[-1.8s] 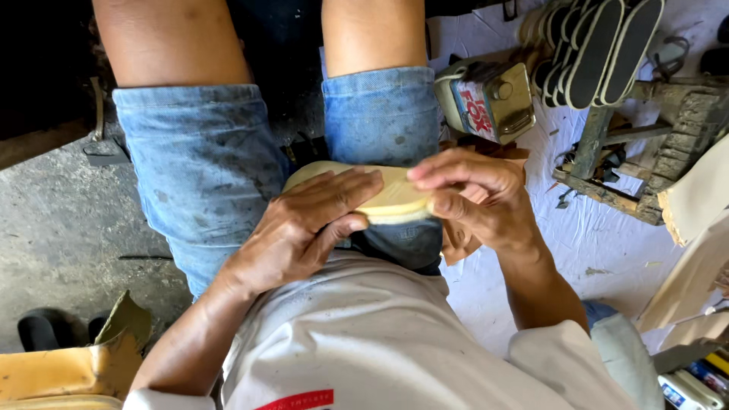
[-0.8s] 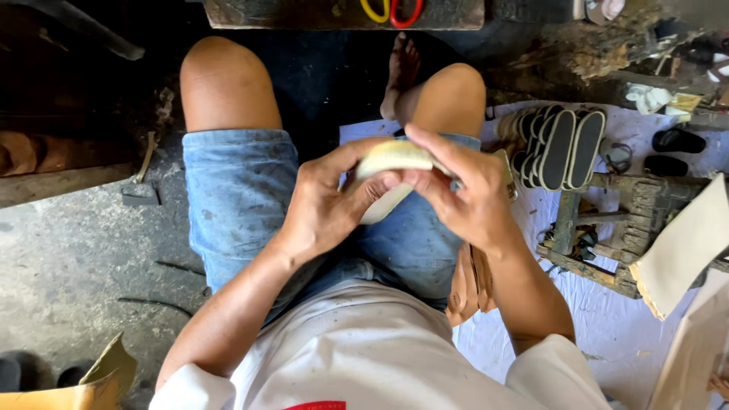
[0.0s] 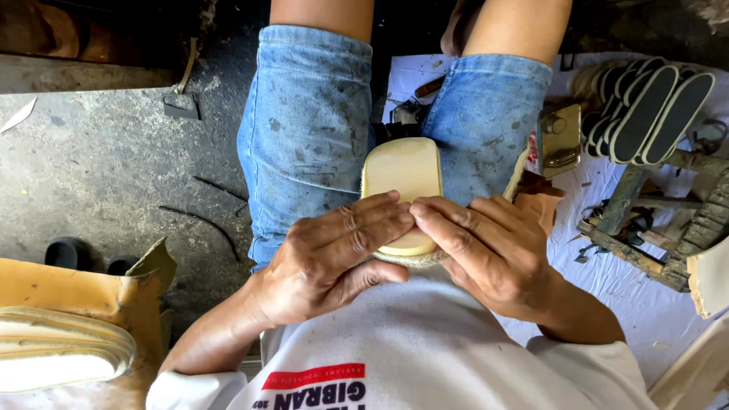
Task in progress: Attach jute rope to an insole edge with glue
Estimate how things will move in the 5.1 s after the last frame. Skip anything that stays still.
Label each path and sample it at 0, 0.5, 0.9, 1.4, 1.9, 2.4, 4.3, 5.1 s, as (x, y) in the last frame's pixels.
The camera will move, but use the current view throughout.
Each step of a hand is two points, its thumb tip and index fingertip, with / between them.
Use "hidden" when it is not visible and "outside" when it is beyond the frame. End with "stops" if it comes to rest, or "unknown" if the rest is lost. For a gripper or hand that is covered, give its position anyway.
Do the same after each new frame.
cream foam insole: (402, 194) (414, 173) (412, 150) (416, 146) (413, 146) (411, 136) (299, 32) (323, 97)
braided jute rope: (421, 260) (463, 217) (434, 224) (478, 205) (476, 195) (471, 181) (467, 97) (384, 237)
left hand: (400, 281)/(405, 218) (406, 246)/(415, 181) (408, 226)/(420, 167) (405, 215)/(417, 162) (406, 212)/(414, 166) (411, 207)/(409, 162) (347, 140)/(346, 89) (324, 170)/(298, 195)
right hand: (437, 225)/(421, 204) (444, 204)/(464, 165) (436, 256)/(460, 211) (454, 212)/(482, 176) (445, 197)/(467, 171) (431, 186)/(446, 154) outside (402, 291)/(377, 193)

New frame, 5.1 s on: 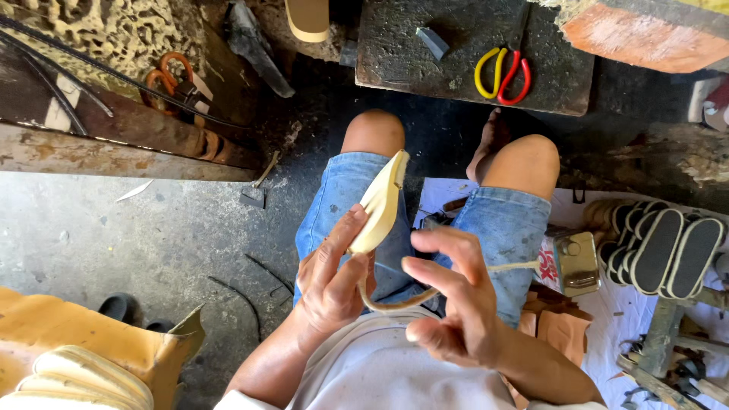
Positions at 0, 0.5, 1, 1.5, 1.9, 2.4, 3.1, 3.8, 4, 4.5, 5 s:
cream foam insole: (380, 205) (381, 203) (366, 226) (377, 214) (383, 206) (378, 211) (470, 223) (503, 230) (466, 221) (446, 255) (449, 249)
braided jute rope: (410, 302) (394, 302) (392, 320) (382, 317) (387, 306) (386, 309) (511, 259) (499, 293) (501, 291) (492, 298) (498, 291)
left hand: (373, 250)/(356, 263) (371, 247)/(355, 271) (346, 288)/(320, 318) (370, 275)/(330, 304) (379, 268)/(334, 284) (357, 269)/(321, 274) (447, 239)/(439, 234) (486, 244)/(504, 236) (469, 255)/(480, 242) (449, 294)/(461, 265) (451, 294)/(461, 262)
right hand: (420, 333)/(409, 266) (435, 293)/(384, 232) (460, 248)/(380, 237) (411, 357)/(370, 272) (419, 333)/(397, 265) (444, 271)/(385, 213) (497, 319)/(495, 306) (460, 327)/(525, 298) (485, 311)/(517, 290) (487, 307)/(510, 277) (487, 294)/(505, 271)

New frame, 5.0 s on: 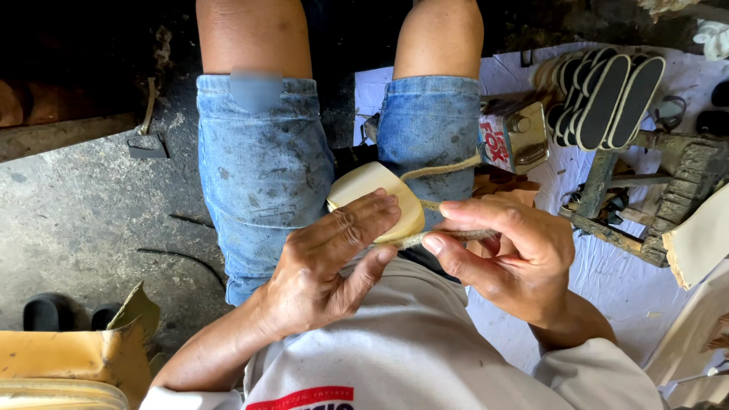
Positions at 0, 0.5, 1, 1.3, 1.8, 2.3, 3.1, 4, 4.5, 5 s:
cream foam insole: (376, 198) (375, 195) (374, 197) (367, 172) (381, 164) (381, 218) (390, 216) (386, 206) (368, 190) (375, 188)
braided jute rope: (444, 236) (445, 230) (437, 202) (399, 105) (444, 137) (378, 266) (410, 264) (405, 241) (379, 218) (379, 218)
left hand: (388, 257)/(394, 213) (383, 254)/(388, 214) (366, 232)/(367, 188) (364, 131)/(348, 100) (362, 165)/(349, 95) (326, 288)/(339, 233) (337, 288)/(343, 242) (332, 270)/(333, 229) (304, 235)/(312, 217) (318, 236)/(314, 212)
right hand: (433, 239)/(450, 209) (424, 236)/(441, 204) (418, 215)/(415, 167) (389, 133)/(388, 79) (407, 160)/(485, 18) (378, 280)/(400, 253) (379, 270)/(400, 225) (367, 246)/(388, 203) (352, 220)/(361, 187) (351, 216)/(355, 189)

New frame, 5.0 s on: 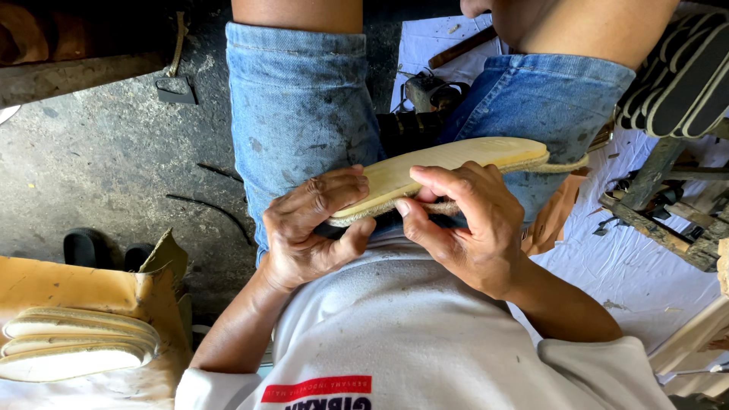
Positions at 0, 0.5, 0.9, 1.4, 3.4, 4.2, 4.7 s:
cream foam insole: (439, 173) (431, 166) (419, 201) (427, 172) (465, 95) (525, 93) (534, 142)
braided jute rope: (439, 207) (438, 182) (589, 219) (583, 186) (526, 74) (622, 82) (564, 139)
red and yellow handled scissors: hidden hidden outside outside hidden outside (659, 127)
left hand: (368, 222)/(364, 193) (365, 198)/(359, 169) (402, 113)/(377, 40) (415, 102)/(392, 46) (378, 132)/(392, 127) (415, 126)/(434, 119) (481, 173)/(496, 166)
right hand: (404, 201)/(416, 172) (401, 176)/(427, 118) (432, 155)/(480, 66) (430, 124)/(483, 1) unknown

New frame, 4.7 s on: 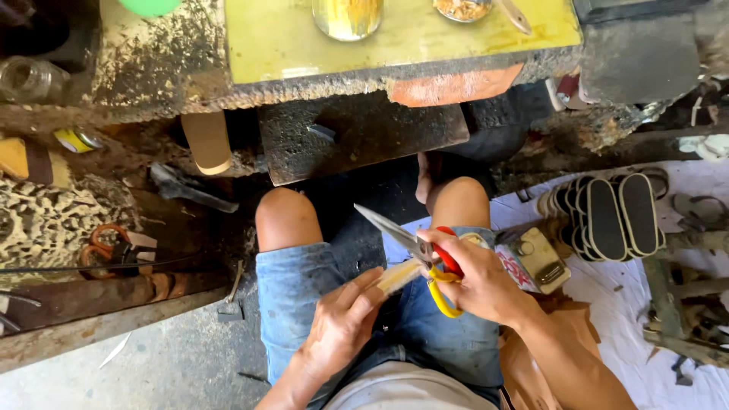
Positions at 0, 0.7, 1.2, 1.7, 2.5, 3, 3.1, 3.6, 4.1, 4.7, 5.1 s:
cream foam insole: (399, 276) (442, 211) (435, 229) (417, 214) (404, 195) (408, 195) (407, 196) (407, 197) (396, 182) (386, 171) (376, 174)
braided jute rope: (419, 271) (432, 247) (443, 268) (450, 267) (428, 207) (432, 218) (432, 219) (433, 220) (420, 194) stops
red and yellow handled scissors: (424, 253) (487, 235) (488, 211) (502, 226) (424, 305) (421, 298) (421, 297) (421, 295) (408, 275) (405, 263) (403, 263)
left hand: (380, 299)/(382, 292) (404, 243)/(401, 232) (419, 251)/(420, 236) (396, 261)/(405, 249) (377, 228)/(375, 221) (386, 234)/(382, 225) (385, 234)/(381, 226) (384, 236)/(382, 227) (368, 212)/(363, 200) (368, 195)/(363, 186) (360, 192)/(363, 187)
right hand: (434, 278)/(424, 235) (457, 257)/(483, 211) (455, 272)/(468, 208) (481, 230)/(500, 230) (434, 341)/(419, 319) (423, 334)/(416, 309) (422, 334)/(416, 309) (422, 333)/(417, 310) (408, 306)/(404, 285) (403, 286)/(401, 269) (399, 286)/(398, 268)

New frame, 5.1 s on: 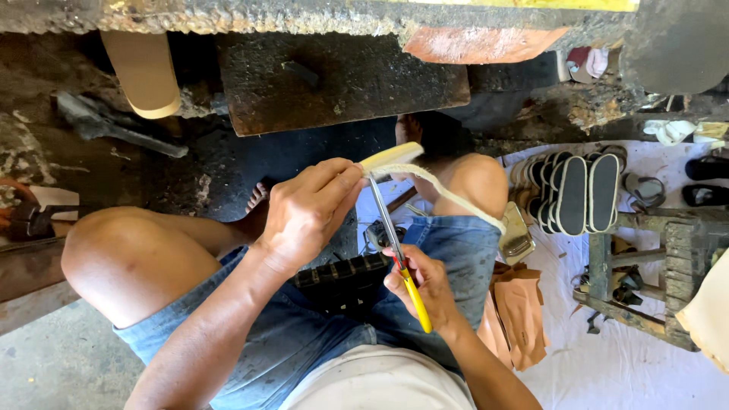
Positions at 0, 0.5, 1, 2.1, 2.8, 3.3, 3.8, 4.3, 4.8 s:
cream foam insole: (385, 158) (361, 155) (359, 152) (345, 178) (391, 170) (304, 73) (365, 136) (186, 84) (29, 86)
braided jute rope: (436, 186) (435, 186) (437, 187) (480, 228) stops
red and yellow handled scissors: (401, 260) (384, 235) (375, 212) (378, 211) (477, 163) (384, 172) (381, 133) (376, 77) (376, 77)
left hand: (362, 179)/(366, 173) (353, 178)/(350, 173) (346, 175)/(344, 171) (334, 177)/(329, 186) (322, 198)/(320, 186) (235, 136)/(201, 117) (258, 187)/(259, 158) (111, 203)/(119, 177) (30, 220)/outside
right hand: (387, 276)/(387, 255) (374, 248)/(371, 231) (361, 225)/(358, 207) (368, 223)/(363, 220) (434, 171)/(449, 151) (364, 156)/(375, 156) (371, 76)/(375, 79) (448, 13)/(436, 22) (340, 149)/(339, 140)

